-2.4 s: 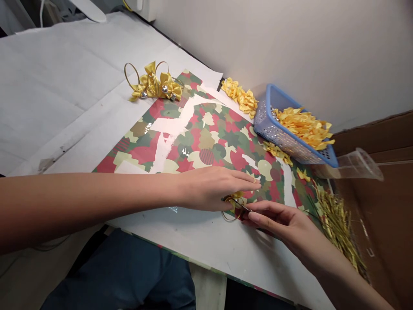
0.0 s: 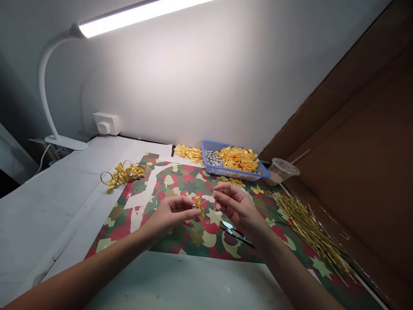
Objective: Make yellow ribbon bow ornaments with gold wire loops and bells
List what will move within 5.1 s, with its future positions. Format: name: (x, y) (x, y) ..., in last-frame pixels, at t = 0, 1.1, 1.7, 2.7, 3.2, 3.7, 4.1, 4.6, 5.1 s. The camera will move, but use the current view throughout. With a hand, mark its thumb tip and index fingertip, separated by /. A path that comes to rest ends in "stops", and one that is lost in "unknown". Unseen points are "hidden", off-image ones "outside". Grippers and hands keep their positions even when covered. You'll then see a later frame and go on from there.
yellow bow ornament with wire loop and bell: (199, 207) (193, 197) (194, 198) (130, 191) (125, 188) hidden hidden hidden hidden
thin gold wire strip: hidden hidden hidden (195, 216) (192, 216) (197, 218) (201, 216) (202, 214) (229, 190)
bunch of yellow bow ornaments: (125, 175) (125, 175) (125, 175) (125, 175) (125, 175) (125, 175) (125, 175) (123, 177) (109, 172)
left hand: (205, 211)/(198, 211) (196, 200)/(194, 199) (191, 192)/(185, 193) (133, 202)/(124, 204) (128, 196)/(117, 199) (95, 162)/(93, 161) (93, 163)/(90, 161) (137, 173)/(135, 170) (125, 163)/(123, 153)
right hand: (216, 194)/(216, 191) (200, 199)/(199, 202) (204, 200)/(201, 203) (207, 202)/(203, 201) (206, 201)/(201, 202) (212, 201)/(206, 202) (211, 198)/(207, 198) (210, 197)/(205, 199) (236, 183)/(232, 185)

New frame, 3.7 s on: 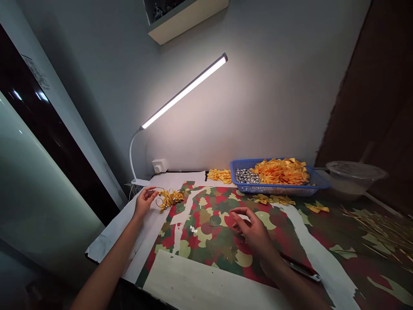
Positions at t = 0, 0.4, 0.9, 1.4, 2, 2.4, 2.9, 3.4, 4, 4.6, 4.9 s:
thin gold wire strip: (223, 226) (228, 226) (229, 225) (254, 202) (240, 212) (222, 215) (217, 213) (215, 210) (224, 218) stops
bunch of yellow bow ornaments: (170, 199) (170, 199) (172, 197) (162, 193) (167, 197) stops
left hand: (156, 188)/(155, 188) (155, 189)/(154, 188) (181, 194)/(180, 192) (172, 187)/(170, 181) (219, 227)/(210, 228) (218, 216)/(214, 220) (213, 204)/(206, 211) (200, 201)/(194, 204) (220, 218)/(222, 212) (216, 219)/(212, 225) (210, 217)/(208, 223)
right hand: (231, 211)/(232, 214) (233, 209)/(234, 211) (232, 208)/(233, 212) (259, 194)/(260, 197) (249, 199)/(250, 202) (226, 215)/(222, 207) (222, 216)/(218, 224) (228, 211)/(223, 216) (226, 214)/(223, 221) (231, 211)/(227, 215) (235, 208)/(231, 211)

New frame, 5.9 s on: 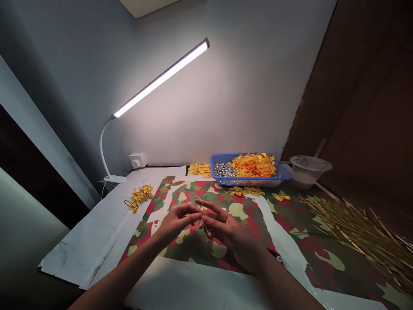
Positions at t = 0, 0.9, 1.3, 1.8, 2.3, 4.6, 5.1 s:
thin gold wire strip: (203, 216) (197, 220) (197, 219) (196, 218) (196, 217) (191, 209) (192, 210)
left hand: (203, 214)/(202, 219) (197, 222)/(197, 225) (198, 223)/(198, 226) (198, 223)/(197, 227) (199, 221)/(199, 228) (181, 196)/(186, 192) (180, 197)/(185, 192)
right hand: (202, 217)/(195, 203) (196, 225)/(191, 213) (195, 226)/(191, 214) (195, 227)/(191, 214) (195, 228)/(190, 214) (200, 222)/(202, 222) (202, 221)/(203, 220)

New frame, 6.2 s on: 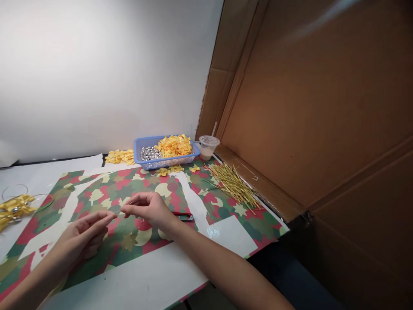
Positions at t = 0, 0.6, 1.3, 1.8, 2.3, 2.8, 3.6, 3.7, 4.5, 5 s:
thin gold wire strip: (120, 214) (116, 216) (119, 218) (122, 215) (128, 208) (124, 214) (127, 216) (126, 215) hidden hidden
bunch of yellow bow ornaments: (15, 208) (15, 208) (15, 208) (15, 208) (15, 208) (15, 208) (15, 208) (15, 208) (15, 208) outside
left hand: (118, 218)/(115, 218) (117, 217)/(116, 223) (116, 223)/(114, 232) (115, 228)/(112, 237) (115, 224)/(114, 234) (112, 230)/(108, 239) (110, 230)/(107, 240) (110, 228)/(109, 236) (42, 219)/(47, 216) (8, 230)/(7, 228)
right hand: (118, 210)/(124, 210) (114, 214)/(118, 210) (122, 205)/(128, 203) (131, 201)/(139, 197) (136, 196)/(142, 192) (136, 199)/(143, 194) (139, 196)/(145, 192) (137, 198)/(142, 194) (116, 243)/(120, 251) (118, 244)/(121, 253)

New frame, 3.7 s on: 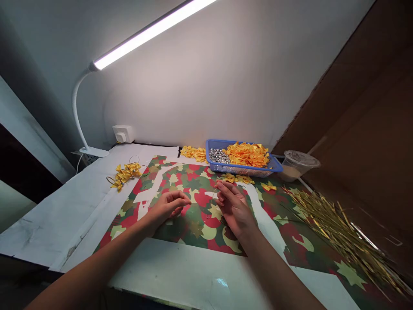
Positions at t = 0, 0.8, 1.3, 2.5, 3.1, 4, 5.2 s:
left hand: (191, 200)/(188, 206) (151, 174)/(152, 173) (131, 174)/(130, 172) (136, 173)/(134, 174) (109, 162)/(123, 164) (106, 164)/(110, 161) (125, 165)/(126, 165)
right hand: (219, 185)/(219, 183) (191, 214)/(192, 221) (192, 215)/(192, 223) stops

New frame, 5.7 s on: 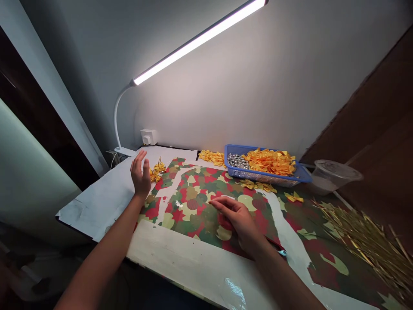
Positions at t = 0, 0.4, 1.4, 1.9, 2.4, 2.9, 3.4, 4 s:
thin gold wire strip: (208, 204) (214, 197) (231, 199) (231, 199) (225, 195) (218, 195) (221, 196) (224, 195)
left hand: (147, 158)/(150, 153) (212, 199)/(214, 199) (219, 210)/(221, 220) (217, 206)/(219, 216) (220, 205)/(219, 201) (223, 209)/(223, 207) (223, 208)/(222, 213) (224, 210)/(223, 215)
right hand: (211, 200)/(210, 205) (224, 193)/(222, 193) (244, 183)/(245, 185) (253, 179)/(254, 180) (234, 188)/(234, 188) (221, 192)/(222, 194) (226, 191)/(227, 191) (232, 188)/(232, 188)

